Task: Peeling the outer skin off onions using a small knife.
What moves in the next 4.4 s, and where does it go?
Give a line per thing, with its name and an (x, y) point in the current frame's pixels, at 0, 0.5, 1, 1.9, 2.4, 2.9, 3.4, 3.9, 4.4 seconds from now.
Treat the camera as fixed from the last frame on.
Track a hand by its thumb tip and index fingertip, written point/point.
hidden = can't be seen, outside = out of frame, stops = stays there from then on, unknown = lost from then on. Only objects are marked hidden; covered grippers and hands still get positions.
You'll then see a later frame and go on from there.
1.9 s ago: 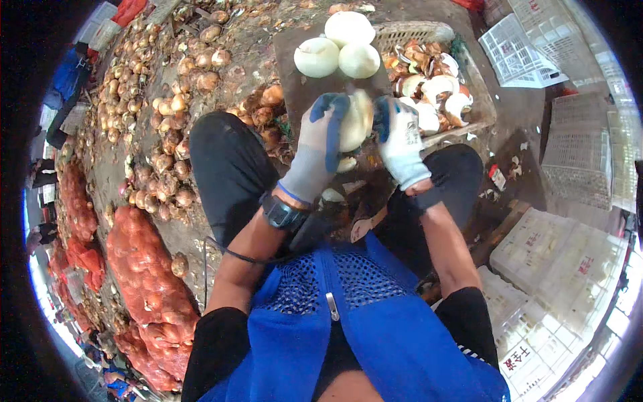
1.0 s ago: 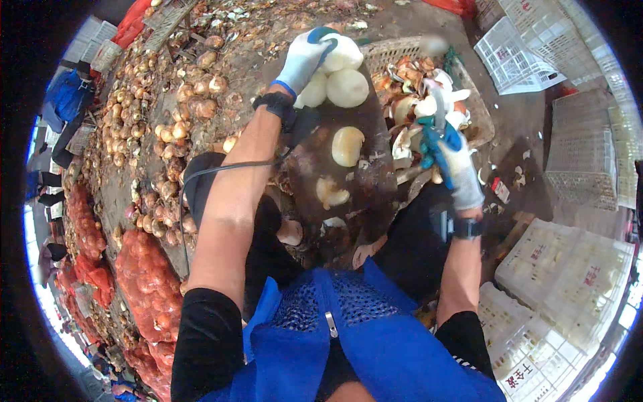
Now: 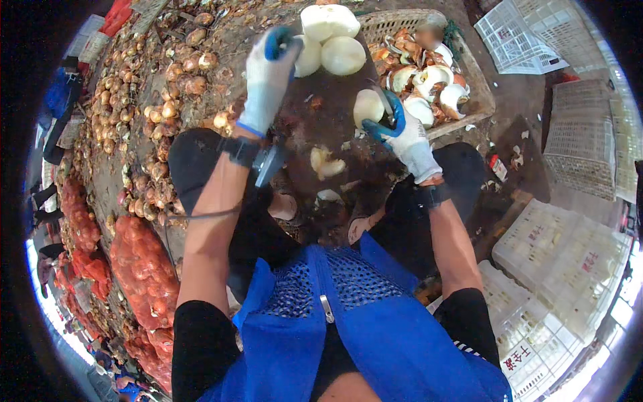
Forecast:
small knife: (385, 104) (434, 94) (431, 75) (403, 103) (353, 103) (350, 103) (348, 99) (369, 77) (359, 95)
rounded pale yellow onion layer: (369, 108) (380, 95) (380, 95) hidden hidden hidden hidden hidden hidden
small curled onion peel scrap: (325, 163) (363, 153) (400, 117) hidden hidden hidden hidden hidden hidden
brown onion with dry stem: hidden hidden hidden (212, 173) (212, 173) (211, 170) (175, 101) (322, 87) (322, 116)
left hand: (298, 48)/(293, 32) (367, 155)/(349, 120) (378, 127)/(375, 106) (183, 187)/(184, 184) (203, 174)/(200, 174) (221, 165)/(206, 169) (178, 99)/(168, 92) (326, 113)/(307, 59) (327, 133)/(315, 92)
right hand: (368, 123)/(384, 95) (414, 103)/(422, 95) (416, 84)/(418, 84) (404, 108)/(404, 104) (352, 126)/(352, 113) (348, 128)/(349, 112) (344, 124)/(346, 104) (364, 103)/(363, 82) (354, 122)/(354, 111)

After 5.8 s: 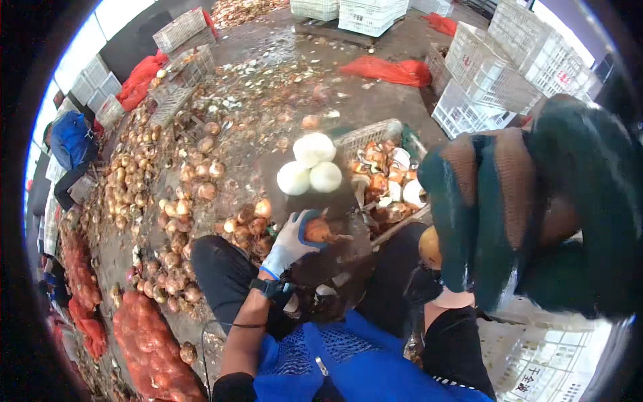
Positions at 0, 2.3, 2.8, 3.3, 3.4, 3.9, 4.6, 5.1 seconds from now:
small knife: (522, 221) (552, 130) (545, 129) (534, 127) (548, 90) (347, 218) (331, 234) (329, 233)
brown onion with dry stem: (316, 231) (312, 230) (314, 234) (297, 235) (314, 228) (303, 224) (310, 229) (311, 228)
left hand: (320, 247)/(313, 213) (316, 250)/(305, 219) (321, 247)/(306, 216) (319, 242)/(305, 213) (323, 242)/(307, 211) (314, 237)/(294, 209) (317, 237)/(302, 209) (320, 239)/(304, 210)
right hand: (454, 367)/(427, 331) (530, 218)/(548, 219) (552, 183)/(568, 176) (537, 144)/(534, 111) (504, 153)/(496, 115) (350, 238)/(350, 215) (337, 257)/(338, 238) (333, 259)/(337, 243)

